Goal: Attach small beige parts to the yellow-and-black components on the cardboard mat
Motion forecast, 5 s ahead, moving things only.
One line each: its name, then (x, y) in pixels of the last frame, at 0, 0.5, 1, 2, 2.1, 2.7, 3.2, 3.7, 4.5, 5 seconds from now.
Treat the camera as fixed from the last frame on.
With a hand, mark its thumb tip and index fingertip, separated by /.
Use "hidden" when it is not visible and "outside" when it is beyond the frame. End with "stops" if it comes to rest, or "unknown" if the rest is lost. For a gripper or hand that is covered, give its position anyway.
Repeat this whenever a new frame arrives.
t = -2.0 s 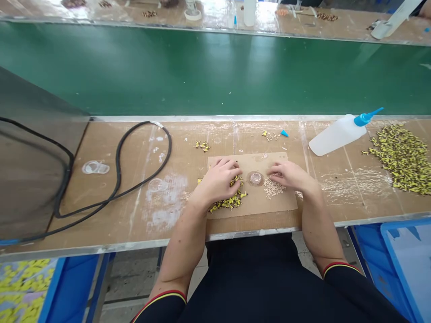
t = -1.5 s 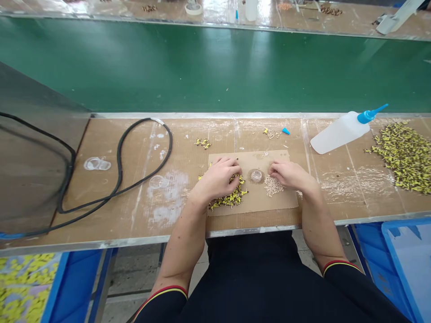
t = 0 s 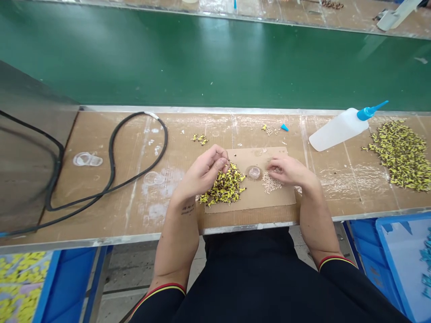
small yellow-and-black component: (227, 160) (222, 156) (257, 175) (257, 172) (257, 172) (229, 153) (233, 153) (235, 153) (252, 165) (256, 169)
tiny beige part: hidden hidden (271, 166) (259, 174) (259, 174) (260, 170) (259, 170) (259, 169) (265, 168) (258, 168)
left hand: (227, 160)/(226, 164) (220, 153)/(223, 157) (257, 179)/(258, 180) (258, 177)/(257, 181) (258, 176)/(256, 180) (229, 154)/(230, 147) (233, 156)/(239, 149) (237, 158)/(239, 149) (249, 167)/(251, 163) (254, 171)/(256, 164)
right hand: (270, 172)/(268, 174) (275, 167)/(274, 172) (273, 171)/(273, 169) (259, 177)/(257, 177) (258, 174)/(256, 177) (262, 169)/(260, 173) (262, 170)/(260, 173) (262, 170)/(261, 173) (266, 168)/(265, 170) (259, 168)/(259, 171)

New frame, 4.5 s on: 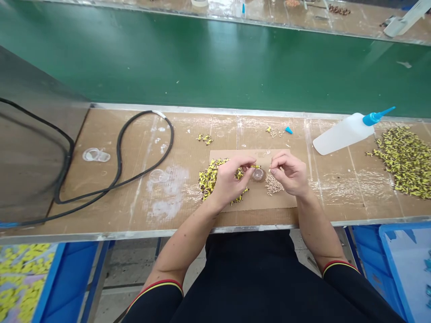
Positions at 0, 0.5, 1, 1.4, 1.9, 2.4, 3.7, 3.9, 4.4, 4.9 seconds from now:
left hand: (254, 169)/(256, 164) (258, 172)/(260, 166) (257, 173)/(258, 161) (257, 173)/(265, 166) (259, 170)/(255, 164) (260, 176)/(254, 180) (242, 174)/(243, 169) (238, 171)/(240, 173) (235, 165)/(235, 170) (230, 153)/(235, 154)
right hand: (270, 169)/(270, 172) (263, 170)/(264, 173) (263, 171)/(262, 173) (260, 172)/(262, 175) (263, 171)/(264, 164) (260, 173)/(262, 169) (278, 176)/(278, 178) (280, 174)/(279, 178) (283, 170)/(282, 173) (282, 167)/(276, 168)

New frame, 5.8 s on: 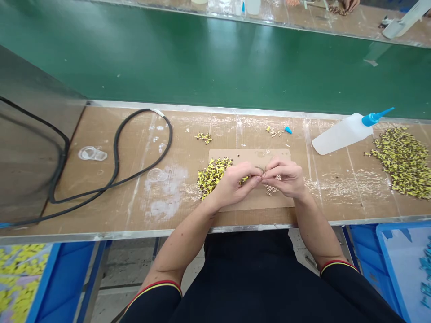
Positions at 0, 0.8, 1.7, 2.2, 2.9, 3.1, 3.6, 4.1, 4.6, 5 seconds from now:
small yellow-and-black component: (261, 174) (242, 156) (253, 166) (263, 172) (262, 170) (262, 170) (260, 170) (203, 136) hidden hidden
tiny beige part: (263, 179) (262, 170) (269, 168) (265, 171) (264, 170) (263, 170) hidden hidden hidden hidden
left hand: (260, 177)/(261, 183) (241, 159)/(237, 154) (251, 167)/(249, 164) (262, 173)/(263, 172) (259, 173)/(264, 175) (260, 173)/(262, 174) (261, 173)/(255, 171) (199, 139)/(201, 138) (211, 153)/(216, 152) (242, 174)/(243, 177)
right hand: (261, 181)/(261, 182) (264, 172)/(262, 175) (269, 169)/(268, 171) (266, 173)/(264, 174) (263, 173)/(264, 176) (262, 173)/(262, 174) (263, 172)/(265, 171) (274, 163)/(275, 166) (278, 169)/(277, 169) (275, 177)/(276, 181)

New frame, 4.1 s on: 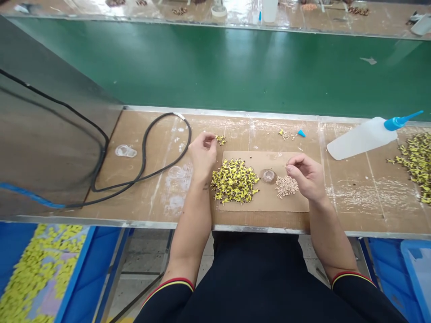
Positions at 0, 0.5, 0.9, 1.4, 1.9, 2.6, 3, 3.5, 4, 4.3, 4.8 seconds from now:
small yellow-and-black component: hidden hidden hidden hidden (252, 159) (258, 165) (266, 174) (275, 178) (273, 174) (269, 171) (258, 161)
tiny beige part: hidden hidden hidden hidden hidden (293, 174) (286, 175) (277, 180) (275, 178) (280, 172) (275, 172)
left hand: (214, 141)/(216, 139) (225, 154)/(229, 153) (253, 175)/(254, 179) (252, 170)/(252, 172) (247, 162)/(250, 161) (255, 165)/(258, 167) (264, 175)/(268, 178) (273, 182)/(276, 184) (272, 179)/(274, 183) (266, 171)/(268, 174) (254, 162)/(258, 162)
right hand: (286, 166)/(287, 169) (289, 172)/(289, 172) (286, 181)/(287, 184) (293, 174)/(292, 179) (293, 179)/(293, 182) (294, 175)/(293, 176) (286, 176)/(285, 176) (275, 182)/(279, 176) (274, 177)/(273, 181) (281, 174)/(281, 179) (276, 173)/(276, 176)

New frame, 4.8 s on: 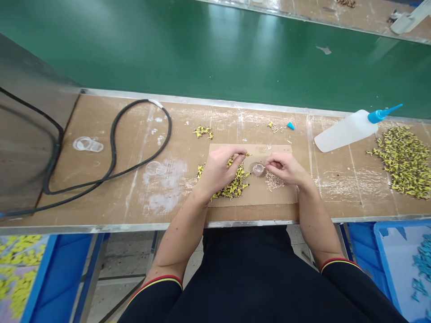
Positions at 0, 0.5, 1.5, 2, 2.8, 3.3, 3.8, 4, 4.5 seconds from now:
small yellow-and-black component: (247, 154) (247, 155) (264, 169) (264, 169) (262, 168) (262, 168) (262, 169) (263, 170) (262, 166)
left hand: (243, 155)/(247, 156) (244, 155)/(247, 158) (262, 170)/(268, 170) (261, 168)/(267, 170) (260, 168)/(265, 166) (259, 171)/(260, 163) (260, 172)/(252, 159) (261, 168)/(252, 156) (260, 169)/(263, 167)
right hand: (266, 167)/(266, 170) (267, 167)/(266, 170) (267, 170)/(267, 173) (267, 169)/(267, 172) (262, 170)/(265, 172) stops

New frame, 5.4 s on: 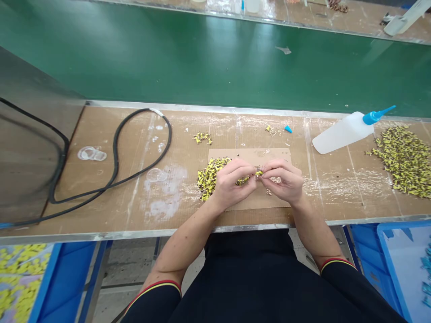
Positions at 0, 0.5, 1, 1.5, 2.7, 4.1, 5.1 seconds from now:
small yellow-and-black component: (259, 174) (196, 139) hidden hidden hidden hidden hidden
small yellow-and-black component: hidden hidden hidden hidden hidden (260, 173) (234, 153)
tiny beige part: hidden hidden hidden hidden (276, 167) (263, 175) (263, 172)
left hand: (254, 173)/(257, 175) (199, 136)/(201, 133) (209, 151)/(211, 148) (246, 174)/(244, 173) (248, 183)/(248, 187) (259, 175)/(261, 179) (238, 156)/(232, 155)
right hand: (259, 177)/(260, 181) (277, 161)/(279, 153) (279, 175)/(278, 172) (276, 176)/(276, 180) (276, 167)/(273, 171) (261, 175)/(260, 176) (265, 171)/(264, 175)

